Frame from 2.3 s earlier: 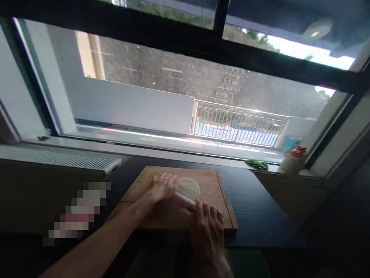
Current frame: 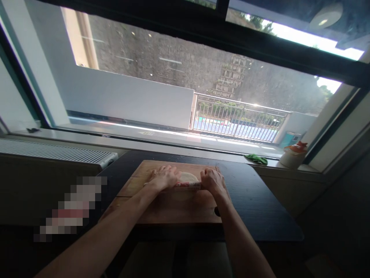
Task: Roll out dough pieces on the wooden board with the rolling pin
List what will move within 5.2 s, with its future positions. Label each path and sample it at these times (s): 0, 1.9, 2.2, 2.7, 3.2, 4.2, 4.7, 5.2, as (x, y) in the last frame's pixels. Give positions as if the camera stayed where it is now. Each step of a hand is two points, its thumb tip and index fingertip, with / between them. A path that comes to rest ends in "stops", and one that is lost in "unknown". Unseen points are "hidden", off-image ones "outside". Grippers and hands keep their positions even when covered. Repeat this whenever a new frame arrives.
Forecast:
rolling pin with red and white label: (184, 185) (184, 186) (184, 190) (183, 189) (185, 185) (185, 184) (191, 183) (194, 185)
left hand: (180, 172)/(176, 174) (180, 174)/(176, 172) (180, 180)/(177, 174) (180, 177)/(177, 173) (181, 179)/(180, 175) (182, 176)/(180, 174) (193, 189)/(192, 178) unknown
right hand: (205, 170)/(204, 177) (205, 172)/(205, 179) (208, 180)/(207, 187) (206, 176)/(205, 182) (200, 169)/(200, 171) (200, 167)/(200, 169) (212, 182)/(209, 179) (210, 187)/(206, 182)

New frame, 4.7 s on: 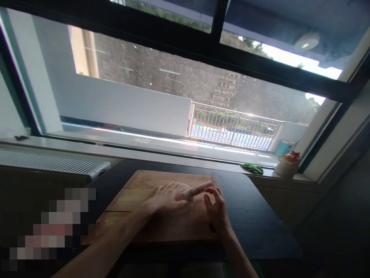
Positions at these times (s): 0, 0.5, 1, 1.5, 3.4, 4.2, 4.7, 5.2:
rolling pin with red and white label: (186, 195) (189, 197) (223, 220) (230, 231) (221, 228) (220, 222) (228, 227) (214, 218)
flat round piece of dough: (180, 191) (180, 191) (178, 194) (178, 196) (181, 203) stops
right hand: (208, 193)/(204, 190) (205, 199)/(201, 193) (246, 244)/(238, 224) (257, 261)/(248, 238) (245, 256)/(237, 235) (249, 247)/(237, 226) (246, 248)/(238, 229) unknown

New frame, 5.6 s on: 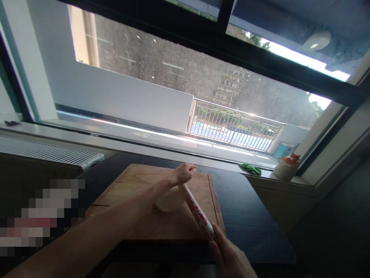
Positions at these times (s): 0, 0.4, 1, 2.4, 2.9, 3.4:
rolling pin with red and white label: (198, 212) (197, 220) (201, 221) (187, 226) (194, 227) (184, 227)
left hand: (196, 172)/(195, 178) (201, 183)/(199, 185) (210, 184)/(205, 185) (196, 185)/(196, 178) (209, 184)/(204, 179) (201, 183)/(199, 177)
right hand: (216, 244)/(212, 223) (208, 252)/(206, 227) (208, 255)/(207, 230) outside/(194, 242) outside/(204, 244) outside/(194, 248)

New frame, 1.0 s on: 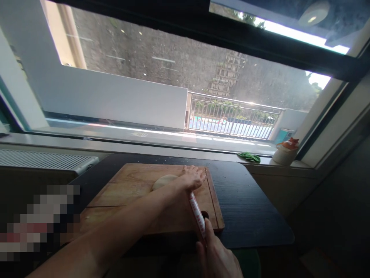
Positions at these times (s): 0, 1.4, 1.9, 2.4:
rolling pin with red and white label: (197, 213) (183, 220) (191, 219) (181, 221)
left hand: (205, 176)/(201, 178) (191, 179)/(192, 172) (205, 177)/(200, 172) (196, 177)/(195, 171)
right hand: (204, 245)/(204, 221) (196, 268)/(190, 234) (202, 271)/(200, 235) outside/(191, 239)

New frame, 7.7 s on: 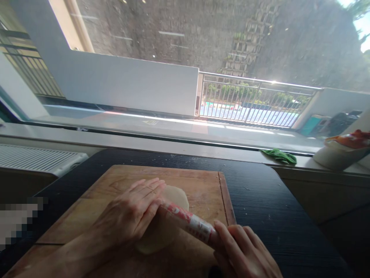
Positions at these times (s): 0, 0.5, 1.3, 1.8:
rolling pin with red and white label: (184, 219) (194, 196) (195, 193) (193, 206)
left hand: (156, 205)/(166, 186) (182, 169)/(183, 166) (184, 169)/(185, 164) (177, 178)/(181, 172)
right hand: (221, 246)/(214, 225) (219, 201)/(217, 206) (220, 207)/(217, 193) (226, 226)/(216, 209)

